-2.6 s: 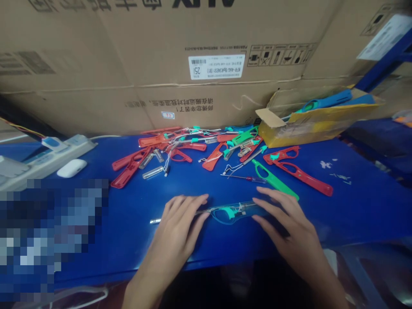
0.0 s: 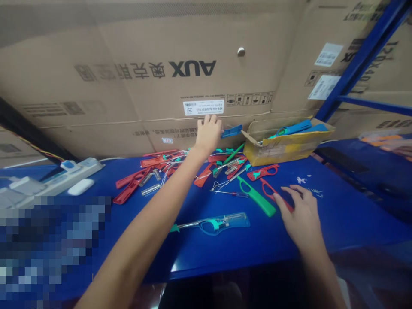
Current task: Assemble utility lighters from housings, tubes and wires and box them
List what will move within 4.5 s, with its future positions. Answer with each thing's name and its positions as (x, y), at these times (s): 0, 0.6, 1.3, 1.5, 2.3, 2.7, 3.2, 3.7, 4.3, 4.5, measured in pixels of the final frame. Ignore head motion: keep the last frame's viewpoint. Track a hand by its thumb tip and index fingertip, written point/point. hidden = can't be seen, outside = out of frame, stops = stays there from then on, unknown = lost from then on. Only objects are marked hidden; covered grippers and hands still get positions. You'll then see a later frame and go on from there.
blue lighter housing half: (229, 132) (208, 181) (225, 218) (224, 216) (224, 222) (224, 223) (222, 223) (223, 222) (222, 224) (222, 228)
left hand: (219, 131)/(219, 131) (195, 189)/(193, 187) (194, 228)/(193, 213) (190, 228)/(196, 221) (192, 227)/(196, 222) (193, 226)/(198, 224) (192, 228)/(197, 223) (193, 228)/(197, 225) (192, 225)/(197, 224) (188, 230)/(195, 224)
right hand: (276, 195)/(280, 190) (251, 204)/(254, 180) (243, 223)/(234, 207) (239, 223)/(230, 208) (237, 228)/(230, 215) (236, 230)/(230, 216) (234, 230)/(228, 217) (234, 229)/(227, 215) (234, 229)/(226, 220) (237, 233)/(230, 225)

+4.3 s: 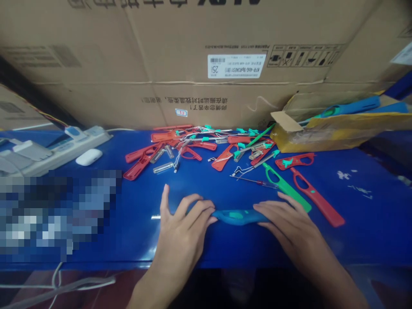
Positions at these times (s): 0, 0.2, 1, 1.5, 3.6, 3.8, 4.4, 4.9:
blue utility lighter with metal tube: (234, 217) (234, 219) (226, 248) (252, 260) (212, 185) (209, 182) (197, 186) (197, 183)
blue lighter housing half: (248, 215) (250, 220) hidden hidden (215, 203) (213, 200) (208, 200) (207, 196)
left hand: (213, 212)/(219, 211) (210, 218)/(219, 213) (240, 247)/(251, 269) (277, 270)/(274, 268) (201, 191)/(227, 195) (209, 195)/(224, 192) (210, 199)/(219, 193) (213, 200)/(220, 196)
right hand: (261, 222)/(251, 210) (265, 227)/(257, 216) unknown

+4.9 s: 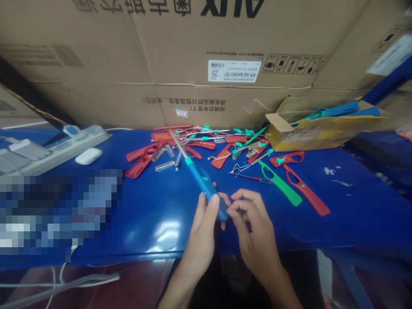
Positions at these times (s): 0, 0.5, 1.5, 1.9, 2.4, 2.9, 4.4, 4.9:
blue utility lighter with metal tube: (201, 179) (203, 176) (204, 176) (203, 176) (199, 176) (192, 177) (204, 174) (203, 175)
blue lighter housing half: (210, 191) (211, 191) (212, 190) (211, 190) (206, 189) (199, 188) (208, 188) (208, 189)
screwdriver with red and purple handle: (256, 179) (256, 179) (256, 179) (256, 179) (256, 179) (256, 179) (267, 207) (259, 207)
left hand: (216, 194)/(221, 191) (220, 198)/(219, 187) (220, 199)/(219, 186) (220, 198)/(224, 190) (211, 196)/(220, 192) (210, 194)/(216, 192) (207, 190)/(215, 203) (206, 189)/(215, 203)
right hand: (232, 208)/(228, 214) (231, 210)/(228, 221) (232, 215)/(228, 221) (230, 222)/(224, 222) (223, 222)/(216, 214) (220, 224)/(209, 212) (290, 206)/(291, 185) (273, 208)/(280, 188)

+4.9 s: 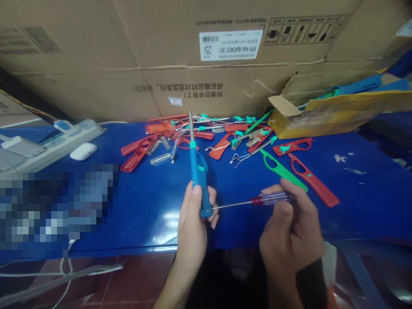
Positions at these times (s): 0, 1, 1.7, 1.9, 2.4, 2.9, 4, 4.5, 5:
screwdriver with red and purple handle: (256, 201) (254, 202) (255, 203) (256, 204) (246, 204) (244, 207) (247, 208) (246, 202) (248, 199)
left hand: (200, 182)/(210, 197) (198, 180)/(210, 197) (200, 181)/(211, 199) (200, 180)/(212, 199) (204, 181)/(212, 194) (200, 180)/(206, 186) (201, 179)/(209, 188) stops
right hand: (274, 201)/(281, 179) (274, 203)/(277, 182) (276, 204)/(282, 181) (278, 207)/(284, 181) (272, 210)/(279, 183) (252, 206)/(275, 193) (255, 202)/(266, 184) (255, 195)/(262, 172) (261, 197)/(262, 175)

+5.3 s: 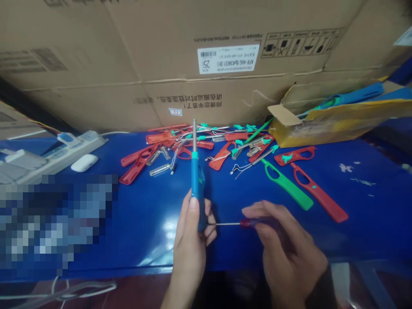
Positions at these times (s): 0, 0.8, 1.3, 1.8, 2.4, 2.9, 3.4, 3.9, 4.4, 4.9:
blue utility lighter with metal tube: (196, 177) (193, 175) (192, 176) (191, 177) (189, 177) (191, 178) (191, 177) (193, 176) (192, 178) (182, 178)
blue lighter housing half: (200, 192) (197, 191) (196, 192) (196, 193) (194, 193) (195, 193) (196, 192) (196, 192) (195, 194) (187, 193)
screwdriver with red and purple handle: (245, 223) (241, 221) (240, 218) (240, 224) (240, 220) (240, 216) (238, 219) (241, 222) (239, 221) (234, 223)
left hand: (199, 193)/(206, 200) (198, 193)/(206, 203) (197, 194)/(204, 202) (196, 195)/(204, 198) (194, 195)/(201, 196) (194, 195)/(203, 201) (196, 195)/(204, 201) (198, 195)/(200, 194) (195, 195)/(200, 200) (187, 196)/(194, 202)
right hand: (257, 222)/(260, 201) (259, 224)/(255, 205) (264, 223)/(261, 197) (260, 227)/(253, 208) (258, 220)/(256, 201) (254, 216)/(264, 185) (251, 220)/(256, 196) (242, 216)/(245, 211) (248, 220)/(243, 213) (240, 226)/(238, 208)

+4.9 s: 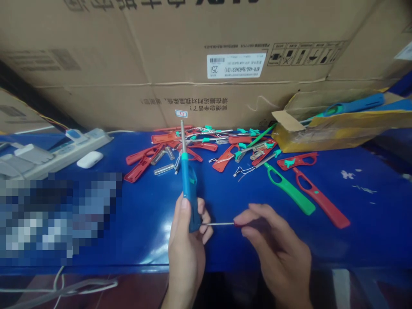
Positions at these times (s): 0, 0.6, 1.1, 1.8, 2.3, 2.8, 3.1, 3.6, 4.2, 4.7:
blue utility lighter with metal tube: (187, 177) (189, 178) (199, 177) (253, 153) (249, 149) (251, 146) (258, 142) (280, 140) (265, 149) (281, 142)
blue lighter housing half: (192, 192) (194, 193) (209, 198) (264, 159) (258, 153) (260, 150) (266, 147) (290, 145) (275, 153) (291, 146)
screwdriver with red and purple handle: (238, 223) (244, 221) (248, 201) (223, 206) (209, 180) stops
left hand: (193, 194)/(199, 202) (197, 197)/(198, 195) (222, 222)/(203, 186) (271, 257)/(269, 220) (255, 235)/(250, 200) (246, 226)/(238, 193) (250, 226)/(240, 192) (249, 228)/(242, 191) (242, 223)/(236, 192) (243, 222)/(236, 193)
right hand: (244, 226)/(243, 208) (244, 214)/(251, 222) (257, 206)/(247, 198) (255, 162)/(261, 161) (250, 150)/(252, 155) (255, 150)/(251, 142) (259, 147)/(253, 149) (280, 144)/(275, 143) (271, 154)/(265, 149) (284, 145)/(281, 137)

